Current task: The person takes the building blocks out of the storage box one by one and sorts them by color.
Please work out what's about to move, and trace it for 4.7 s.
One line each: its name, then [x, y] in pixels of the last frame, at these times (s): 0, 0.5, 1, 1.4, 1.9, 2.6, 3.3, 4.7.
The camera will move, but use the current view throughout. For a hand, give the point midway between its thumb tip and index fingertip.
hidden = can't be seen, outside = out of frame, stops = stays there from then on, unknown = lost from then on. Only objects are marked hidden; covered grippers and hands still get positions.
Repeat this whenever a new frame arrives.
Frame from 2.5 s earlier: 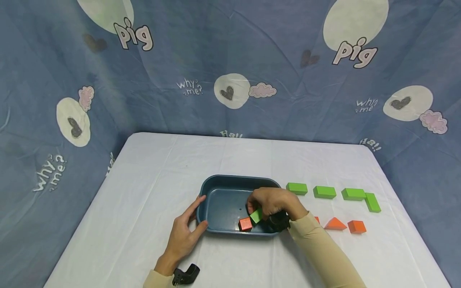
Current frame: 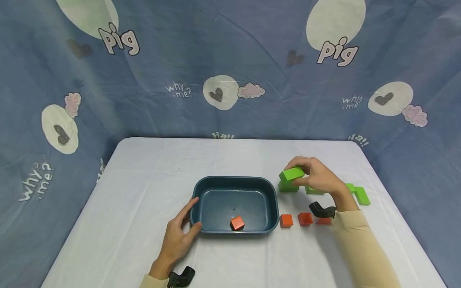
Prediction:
green rectangular block: [292, 174] [322, 176] [350, 176] [374, 178] [383, 182] [388, 190] [382, 189] [381, 194]
right hand: [281, 178] [310, 178] [336, 178] [359, 180] [367, 183] [376, 189] [373, 190] [344, 159]

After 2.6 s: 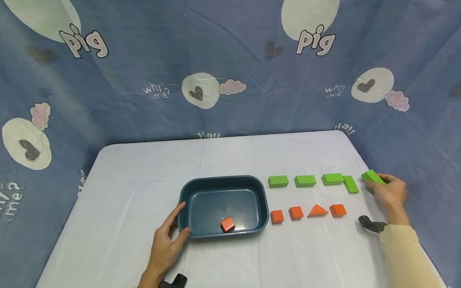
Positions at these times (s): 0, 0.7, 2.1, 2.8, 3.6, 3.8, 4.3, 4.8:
green rectangular block: [373, 179] [367, 178] [364, 185] stops
right hand: [363, 177] [360, 179] [329, 151] [290, 143] [236, 154] [225, 164] [208, 178] [204, 196]

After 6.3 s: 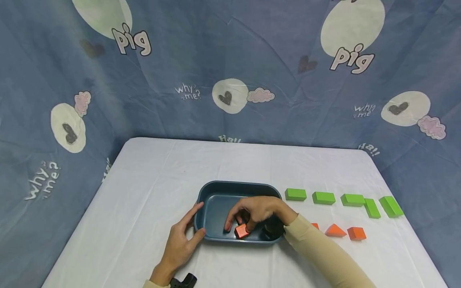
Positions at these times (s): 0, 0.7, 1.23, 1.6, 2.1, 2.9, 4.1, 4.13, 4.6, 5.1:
orange cube block: [242, 231] [243, 231] [238, 225] [237, 215] [252, 203] [298, 198] [367, 208] [369, 209] [381, 220] [384, 230]
right hand: [231, 229] [237, 231] [232, 227] [230, 218] [244, 206] [289, 200] [356, 207] [358, 207] [369, 218] [372, 227]

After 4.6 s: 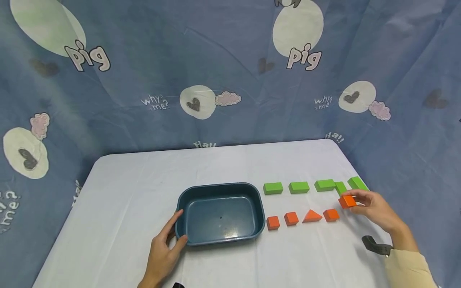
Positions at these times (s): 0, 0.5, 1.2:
orange cube block: [347, 202] [352, 210] [351, 213]
right hand: [337, 201] [341, 209] [339, 212]

